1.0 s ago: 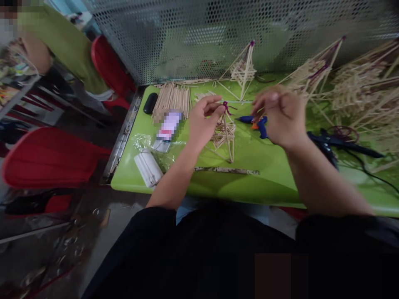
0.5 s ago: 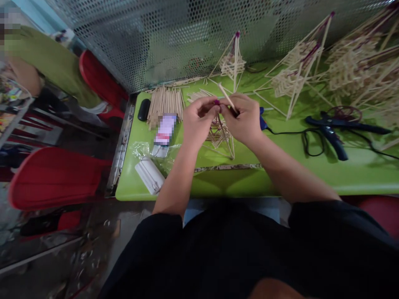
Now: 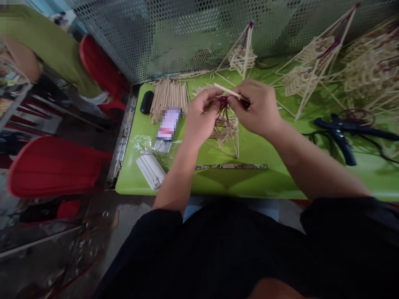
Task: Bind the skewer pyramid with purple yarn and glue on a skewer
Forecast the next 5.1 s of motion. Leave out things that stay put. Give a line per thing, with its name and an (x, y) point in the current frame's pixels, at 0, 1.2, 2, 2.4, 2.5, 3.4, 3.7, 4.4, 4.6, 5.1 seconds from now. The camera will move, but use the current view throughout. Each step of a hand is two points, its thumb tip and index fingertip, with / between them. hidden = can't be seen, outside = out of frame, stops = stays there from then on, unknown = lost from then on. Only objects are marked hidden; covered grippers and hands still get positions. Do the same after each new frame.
purple yarn: (223, 101) (231, 95) (233, 98) (229, 103) (228, 105) (226, 109) (226, 108) (228, 109) (226, 112) (223, 109)
long wooden skewer: (232, 92) (244, 83) (233, 75) (231, 80) (232, 82) (230, 100) (229, 90) (223, 92) (222, 91) (214, 115)
left hand: (224, 95)/(224, 95) (229, 101)/(233, 95) (225, 101)/(238, 97) (226, 105)/(226, 102) (225, 104)/(221, 98) (227, 105)/(223, 103) (227, 109)/(223, 100) (227, 109)/(222, 116) (225, 106)/(219, 116) (231, 101)/(225, 113)
right hand: (224, 99)/(223, 103) (224, 97)/(233, 102) (222, 102)/(238, 108) (221, 107)/(239, 112) (222, 107)/(238, 112) (229, 109)/(236, 112) (224, 107)/(238, 111) (221, 109)/(232, 111) (223, 112)/(232, 107) (234, 116)/(224, 110)

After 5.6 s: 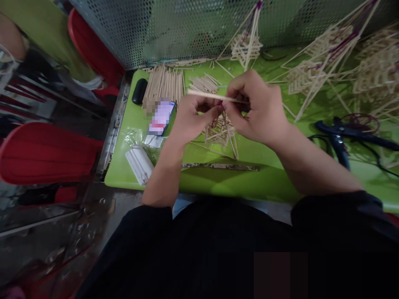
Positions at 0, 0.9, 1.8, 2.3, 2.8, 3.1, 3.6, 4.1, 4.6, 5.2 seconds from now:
long wooden skewer: (215, 96) (228, 78) (211, 108) (287, 58) (285, 92) (285, 96) (282, 104) (266, 135) (271, 138) (274, 137)
left hand: (230, 105)/(218, 111) (226, 103)/(217, 110) (221, 105)/(217, 108) (223, 102)/(219, 108) (217, 97)/(214, 105) (216, 96)/(214, 104) (219, 93)/(213, 101) (212, 108)/(218, 97) (221, 113)/(219, 98) (224, 105)/(219, 103)
right hand: (225, 104)/(228, 102) (219, 104)/(226, 108) (220, 111)/(223, 110) (266, 70)/(243, 97) (261, 88)/(239, 99) (260, 93)/(238, 101) (248, 102)/(236, 105) (241, 127)/(231, 115) (243, 129)/(234, 116) (248, 126)/(236, 117)

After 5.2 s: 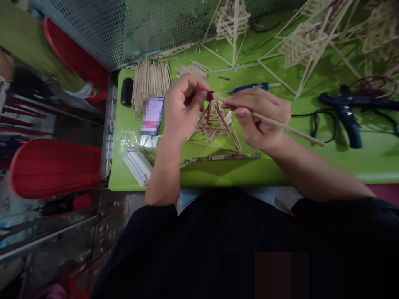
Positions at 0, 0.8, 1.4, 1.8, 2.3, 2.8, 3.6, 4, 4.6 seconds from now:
long wooden skewer: (267, 120) (284, 101) (286, 84) (286, 83) (285, 82) (285, 82) (284, 82) stops
left hand: (208, 92)/(206, 91) (210, 99)/(203, 90) (210, 97)/(209, 86) (221, 103)/(213, 84) (214, 102)/(209, 83) (213, 106)/(203, 84) (205, 105)/(205, 94) (210, 106)/(206, 77) (216, 108)/(210, 81)
right hand: (236, 112)/(223, 104) (251, 99)/(236, 93) (255, 87)/(238, 83) (257, 83)/(239, 82) (269, 68)/(243, 83) (286, 53)/(247, 84) (278, 53)/(244, 82) (280, 48)/(245, 83) (292, 40)/(246, 81)

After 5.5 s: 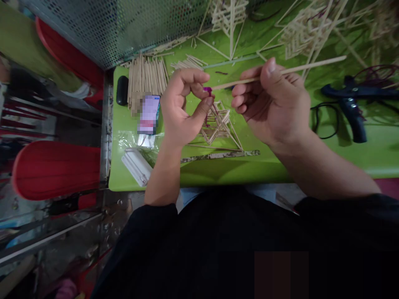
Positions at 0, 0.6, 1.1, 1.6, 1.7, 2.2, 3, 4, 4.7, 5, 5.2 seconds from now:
small wooden skewer pyramid: (217, 126) (217, 126) (208, 127) (212, 129) stops
purple yarn: (208, 91) (208, 88) (207, 91) (211, 90) (212, 90) (216, 85) (215, 87) (213, 90) (213, 96) (209, 97) (210, 98)
long wooden skewer: (281, 72) (281, 71) (279, 75) (280, 76) (284, 75) (293, 70) (297, 69) (296, 74) (313, 70) (300, 78) (302, 78)
left hand: (211, 109)/(202, 80) (216, 102)/(208, 89) (200, 102)/(209, 78) (221, 105)/(213, 102) (221, 103)/(212, 103) (217, 106)/(213, 102) (214, 98)/(214, 101) (219, 102)/(211, 106) (142, 122)/(140, 108) unknown
right hand: (285, 32)/(241, 79) (286, 27)/(242, 77) (285, 38)/(249, 83) (305, 29)/(244, 77) (303, 31)/(246, 78) (325, 20)/(255, 73) (318, 24)/(256, 73) (324, 27)/(254, 75) (297, 58)/(258, 76) (283, 65)/(250, 80) (283, 70)/(254, 74)

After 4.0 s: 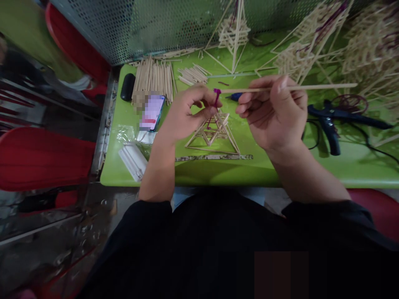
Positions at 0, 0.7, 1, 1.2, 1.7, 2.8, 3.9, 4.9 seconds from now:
purple yarn: (217, 96) (219, 98) (215, 99) (216, 100) (217, 100) (209, 105) (210, 108) (211, 93)
long wooden skewer: (287, 88) (299, 87) (290, 92) (291, 92) (300, 88) (200, 149) (183, 116) (186, 107)
blue hot glue gun: (237, 97) (237, 97) (237, 97) (237, 97) (237, 97) (237, 97) (261, 73) (254, 120)
left hand: (222, 106)/(214, 110) (164, 108)/(156, 99) unknown
right hand: (307, 56)/(254, 86) (288, 75)/(257, 87) (278, 79)/(250, 89) (278, 83)/(253, 85) (282, 82)/(253, 87) (204, 150)/(194, 158) (248, 95)/(256, 96) (234, 132)/(234, 127)

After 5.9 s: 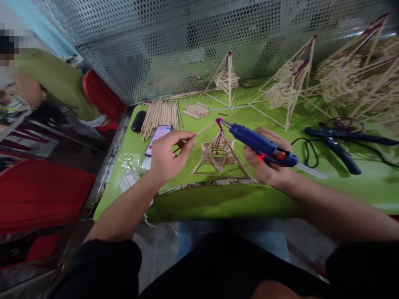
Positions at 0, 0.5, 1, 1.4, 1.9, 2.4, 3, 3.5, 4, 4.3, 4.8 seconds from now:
blue hot glue gun: (262, 145) (260, 145) (261, 145) (260, 146) (259, 143) (258, 145) (257, 147) (258, 146) (258, 147) (256, 148) (254, 152)
left hand: (192, 141)/(196, 138) (192, 142)/(196, 138) (193, 142)/(197, 139) (192, 143)/(197, 142) (194, 142)/(197, 141) (192, 141)/(192, 140) (195, 145)/(198, 145) (197, 147)/(200, 146) (196, 146)/(198, 145) stops
right hand: (239, 153)/(247, 156) (237, 157)/(248, 157) (233, 160)/(248, 158) stops

